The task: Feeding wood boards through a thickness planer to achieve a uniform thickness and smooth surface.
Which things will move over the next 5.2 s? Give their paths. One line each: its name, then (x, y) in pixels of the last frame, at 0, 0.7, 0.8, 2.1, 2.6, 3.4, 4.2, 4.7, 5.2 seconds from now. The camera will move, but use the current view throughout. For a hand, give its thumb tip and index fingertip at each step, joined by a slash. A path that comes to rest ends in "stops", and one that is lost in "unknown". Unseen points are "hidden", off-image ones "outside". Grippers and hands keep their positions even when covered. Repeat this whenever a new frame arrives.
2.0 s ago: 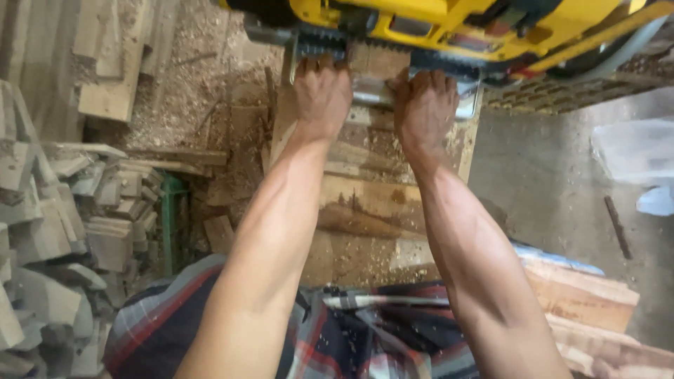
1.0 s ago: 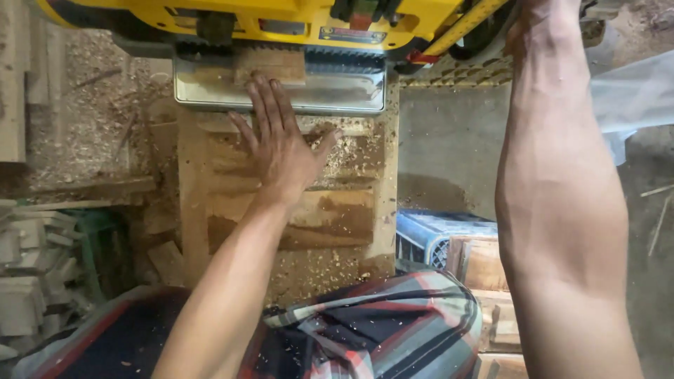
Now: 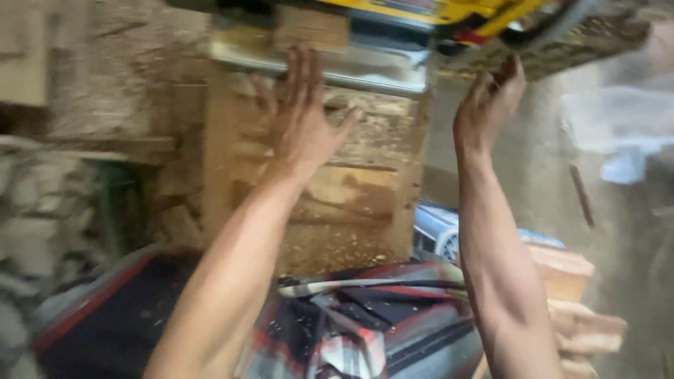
short reddish-brown wood board: (312, 31) (307, 24) (307, 15) hidden hidden hidden hidden hidden hidden
left hand: (359, 113)/(307, 52) (281, 30)/(250, 26) (281, 28)/(249, 24) (322, 135)/(285, 66) (314, 139)/(286, 66) (303, 138)/(285, 67) (340, 126)/(298, 62) (342, 127)/(300, 64) (340, 138)/(306, 70)
right hand: (489, 71)/(503, 56) (327, 36)/(345, 53) (328, 33)/(345, 49) (317, 118)/(340, 72) (324, 126)/(341, 72) (331, 130)/(341, 72) (528, 73)/(536, 60) unknown

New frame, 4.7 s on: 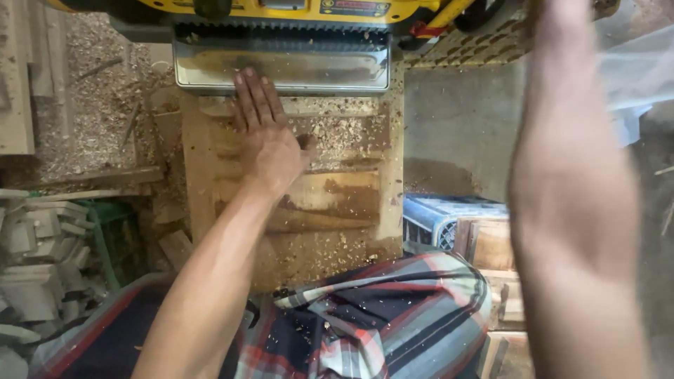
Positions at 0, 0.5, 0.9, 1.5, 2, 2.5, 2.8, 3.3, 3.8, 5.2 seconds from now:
brown stained wood board with pale edge: (509, 357) (509, 357) (509, 357) outside outside outside (597, 362) (252, 189) (242, 130) (253, 63)
left hand: (314, 135)/(264, 80) (313, 146)/(270, 85) (404, 199)/(388, 161) outside/(521, 344) outside outside (485, 329)/(483, 288) (274, 245)/(242, 202) (260, 189)/(231, 150) (256, 116)/(223, 78)

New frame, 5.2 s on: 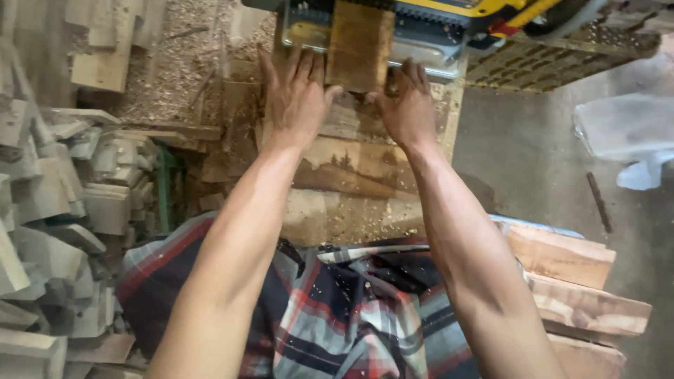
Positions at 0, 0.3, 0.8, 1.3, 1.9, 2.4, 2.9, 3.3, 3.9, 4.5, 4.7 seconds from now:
brown stained wood board with pale edge: (359, 46) (364, 48) (364, 48) (364, 48) (361, 54) (361, 42) (360, 38) (361, 35) (369, 28) stops
grey planer handwheel with crank handle: (563, 15) (563, 15) (565, 16) (572, 10) (565, 16) (565, 16) (565, 16) (565, 16) (573, 14) (584, 2) (573, 18)
left hand: (346, 93)/(325, 58) (435, 129)/(439, 83) (451, 135)/(443, 90) (454, 134)/(445, 82) (374, 107)/(339, 55) (352, 75)/(323, 71) (352, 63)/(328, 68) (356, 60)/(327, 73) (422, 98)/(371, 47) (420, 108)/(372, 52) (415, 111)/(372, 50)
right hand: (374, 96)/(396, 71) (524, 45)/(520, 54) outside (542, 40)/(549, 21) (378, 105)/(410, 61) (367, 73)/(391, 76) (365, 61)/(394, 74) (376, 65)/(391, 57) outside/(633, 5) (567, 28)/(552, 29) (541, 36)/(545, 28)

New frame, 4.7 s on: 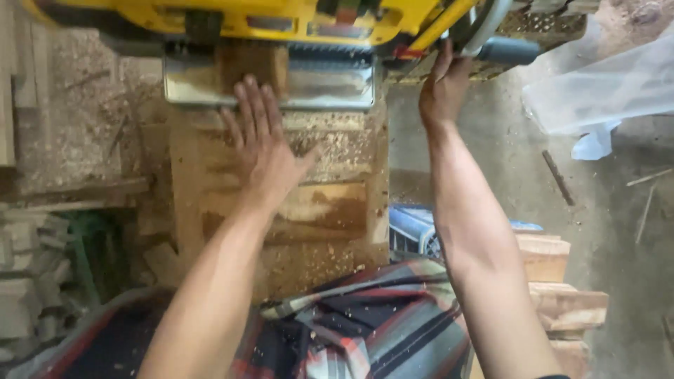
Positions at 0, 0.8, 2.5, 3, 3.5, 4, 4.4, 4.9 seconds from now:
brown stained wood board with pale edge: (253, 69) (251, 69) (241, 62) hidden hidden hidden hidden hidden
grey planer handwheel with crank handle: (476, 25) (461, 37) (451, 21) (472, 28) (471, 34) stops
left hand: (327, 148)/(263, 91) (325, 150)/(267, 98) (329, 127)/(260, 72) (320, 141)/(267, 84) (321, 163)/(273, 102) (320, 165)/(274, 104) (319, 165)/(273, 103) (336, 180)/(295, 121)
right hand: (446, 49)/(451, 36) (493, 3)/(483, 2) (490, 10)/(482, 7) (444, 52)/(454, 37) stops

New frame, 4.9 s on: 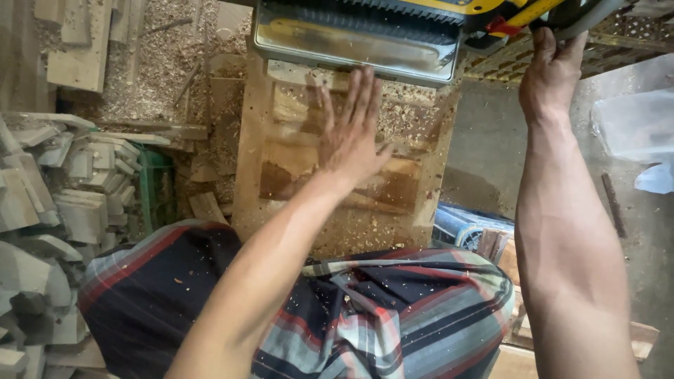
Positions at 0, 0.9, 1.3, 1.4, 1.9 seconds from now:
left hand: (401, 146)/(377, 79) (391, 117)/(355, 48) (379, 121)/(355, 62) (371, 128)/(350, 86) (511, 250)/(516, 211)
right hand: (548, 31)/(562, 11) (544, 33)/(561, 23) (546, 63)/(560, 52) (539, 117)/(544, 105) outside/(537, 373)

